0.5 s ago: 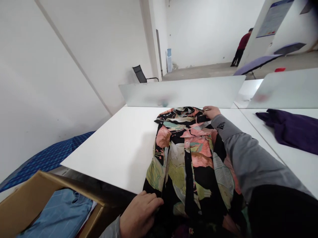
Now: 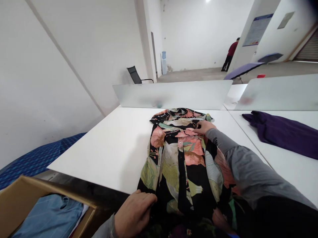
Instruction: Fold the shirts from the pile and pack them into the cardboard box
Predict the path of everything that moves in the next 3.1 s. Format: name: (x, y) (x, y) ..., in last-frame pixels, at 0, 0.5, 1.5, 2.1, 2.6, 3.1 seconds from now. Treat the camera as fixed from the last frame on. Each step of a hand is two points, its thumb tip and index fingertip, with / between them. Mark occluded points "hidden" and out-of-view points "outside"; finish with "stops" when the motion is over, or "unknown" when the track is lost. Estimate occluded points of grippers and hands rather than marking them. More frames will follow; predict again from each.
black floral shirt: (185, 161) (184, 161) (177, 152) (178, 152) (179, 156) (179, 156)
left hand: (145, 210)/(156, 205) (140, 214)/(153, 209) (154, 112)/(153, 113) (156, 115)/(157, 112) (158, 122)/(157, 118) (157, 122)/(157, 118)

